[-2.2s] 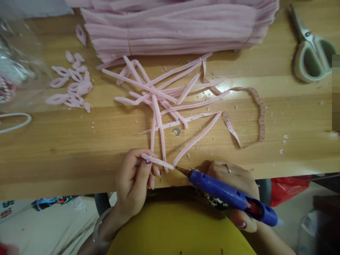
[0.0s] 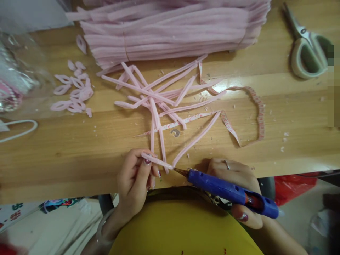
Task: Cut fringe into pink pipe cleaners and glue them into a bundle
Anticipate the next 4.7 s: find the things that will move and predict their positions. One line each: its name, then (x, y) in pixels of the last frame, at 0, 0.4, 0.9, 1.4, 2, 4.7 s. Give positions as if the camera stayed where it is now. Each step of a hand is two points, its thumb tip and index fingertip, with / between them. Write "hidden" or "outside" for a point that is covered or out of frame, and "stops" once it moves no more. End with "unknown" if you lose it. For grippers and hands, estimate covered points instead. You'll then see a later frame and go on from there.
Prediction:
blue hot glue gun: (227, 191) (227, 190) (229, 189) (229, 190) (231, 188) (309, 128)
folded pink pipe cleaner bundle: (170, 166) (170, 166) (171, 167) (171, 167) (172, 167) (134, 158)
left hand: (149, 158)/(153, 159) (148, 159)/(153, 159) (149, 157)/(153, 159) (149, 157)/(153, 158) (149, 156)/(152, 159) (113, 169)/(116, 151)
right hand: (241, 217)/(219, 198) (238, 215)/(217, 198) (242, 213)/(224, 195) (239, 215)/(223, 195) (243, 209)/(224, 197) (325, 145)/(325, 130)

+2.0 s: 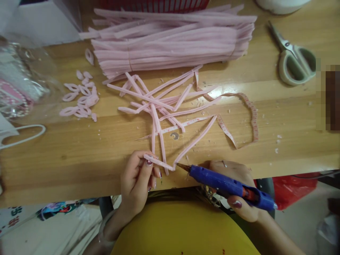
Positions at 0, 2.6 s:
blue hot glue gun: (227, 186) (299, 130)
folded pink pipe cleaner bundle: (172, 168) (136, 159)
left hand: (150, 157)/(153, 160) (118, 168)/(119, 153)
right hand: (236, 203)/(221, 195) (313, 146)/(314, 132)

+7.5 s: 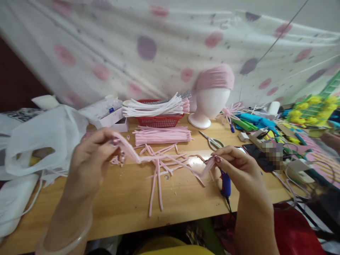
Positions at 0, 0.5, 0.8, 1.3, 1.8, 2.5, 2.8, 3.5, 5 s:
folded pink pipe cleaner bundle: (162, 160) (174, 149) (178, 141) (178, 138) (178, 135) (177, 134) (172, 126) (164, 114) (160, 123)
left hand: (122, 139)/(125, 144) (166, 126)/(162, 131) (171, 126)/(167, 130) (171, 124)/(167, 129) (171, 124)/(167, 129) (172, 122)/(169, 126) (163, 114)/(160, 116) (151, 106)/(143, 113) (147, 91)/(149, 112)
right hand: (214, 158)/(212, 156) (193, 121)/(194, 118) (190, 115)/(194, 111) (186, 115)/(192, 112) (185, 115)/(191, 113) (184, 112)/(192, 113) (200, 103)/(190, 115) (178, 121)/(175, 125) (177, 131)/(177, 134)

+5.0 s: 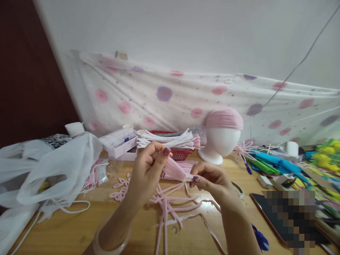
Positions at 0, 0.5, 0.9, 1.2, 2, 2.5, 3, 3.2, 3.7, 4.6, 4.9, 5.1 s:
folded pink pipe cleaner bundle: (177, 170) (180, 157) (187, 148) (184, 148) (182, 151) (181, 151) (180, 149) (180, 149) (186, 148) (178, 152) (163, 163) (161, 168)
left hand: (171, 146)/(168, 160) (163, 139)/(170, 147) (187, 159)/(186, 158) (184, 159)/(184, 160) (180, 158)/(180, 158) (180, 160)/(181, 161) (179, 159)/(180, 160) (179, 159)/(180, 160) (187, 161)/(185, 156) (155, 138)/(162, 142) (159, 140)/(160, 146) (159, 142)/(158, 150)
right hand: (192, 178)/(192, 181) (196, 170)/(195, 172) (197, 161)/(194, 166) (193, 163)/(191, 166) (192, 165)/(189, 158) (193, 166)/(188, 160) (192, 167)/(186, 160) (191, 168)/(186, 161) (196, 163)/(196, 157) (188, 167)/(186, 180) (180, 174)/(185, 188) (175, 178)/(182, 190)

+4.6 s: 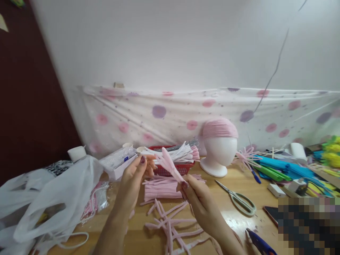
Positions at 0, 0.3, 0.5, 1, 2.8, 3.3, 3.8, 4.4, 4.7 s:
folded pink pipe cleaner bundle: (172, 168) (157, 181) (156, 186) (157, 185) hidden hidden (178, 212) outside outside
left hand: (147, 157)/(156, 159) (149, 159)/(153, 164) (150, 161)/(152, 169) (151, 159)/(154, 172) unknown
right hand: (183, 183)/(183, 197) (176, 191)/(182, 206) (172, 196)/(179, 209) (172, 192)/(183, 208) (294, 249)/(315, 238) (277, 225)/(292, 215) unknown

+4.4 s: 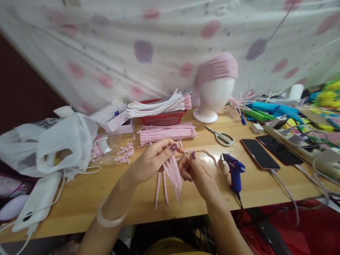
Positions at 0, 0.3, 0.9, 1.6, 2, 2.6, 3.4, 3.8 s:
folded pink pipe cleaner bundle: (173, 174) (176, 192) (180, 206) (167, 206) (167, 201) (161, 173) (123, 190) (165, 195)
left hand: (180, 147)/(181, 155) (187, 163)/(188, 177) (179, 176)/(188, 186) (164, 175)/(172, 170) (163, 170)/(171, 170) (151, 165)/(152, 165) (104, 174)/(105, 169) (172, 181)/(175, 179)
right hand: (188, 152)/(181, 173) (191, 159)/(190, 183) (183, 168)/(181, 182) (182, 171)/(182, 180) (189, 162)/(183, 173) unknown

